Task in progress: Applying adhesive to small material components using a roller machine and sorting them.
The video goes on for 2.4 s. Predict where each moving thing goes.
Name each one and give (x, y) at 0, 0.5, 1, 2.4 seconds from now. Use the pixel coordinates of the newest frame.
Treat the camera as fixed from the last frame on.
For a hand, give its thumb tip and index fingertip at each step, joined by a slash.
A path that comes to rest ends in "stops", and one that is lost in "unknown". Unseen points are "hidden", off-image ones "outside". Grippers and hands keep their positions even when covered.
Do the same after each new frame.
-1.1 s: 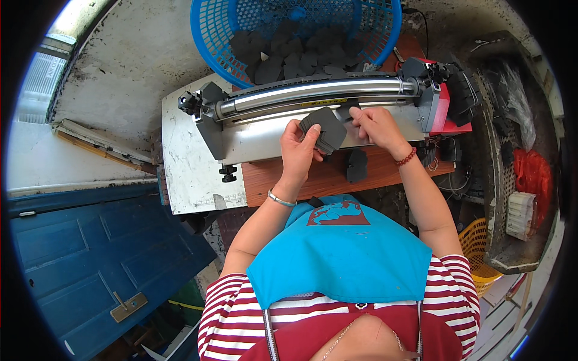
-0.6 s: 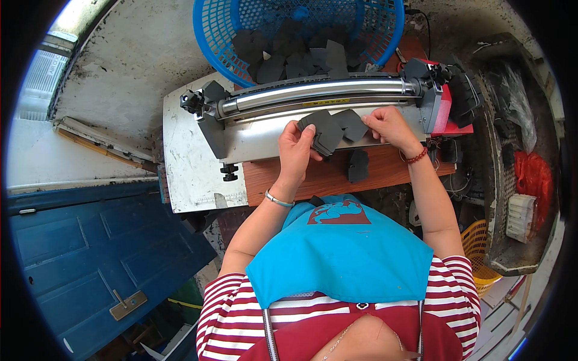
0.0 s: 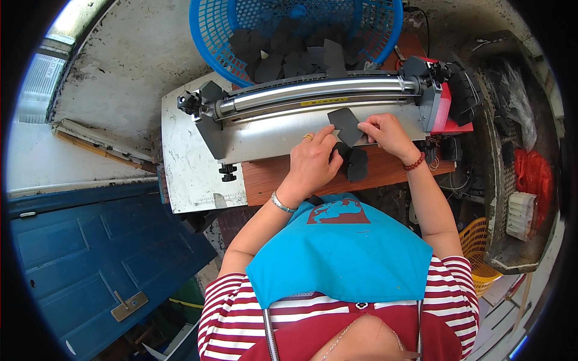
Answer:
stack of black material pieces: (340, 150) (342, 152) (342, 144) (332, 124)
left hand: (334, 153)/(330, 147) (334, 153)/(332, 147) (331, 145)/(328, 137) (317, 120)/(324, 127)
right hand: (360, 125)/(366, 136) (363, 124)/(370, 134) (371, 111)/(374, 122) (366, 119)/(374, 134)

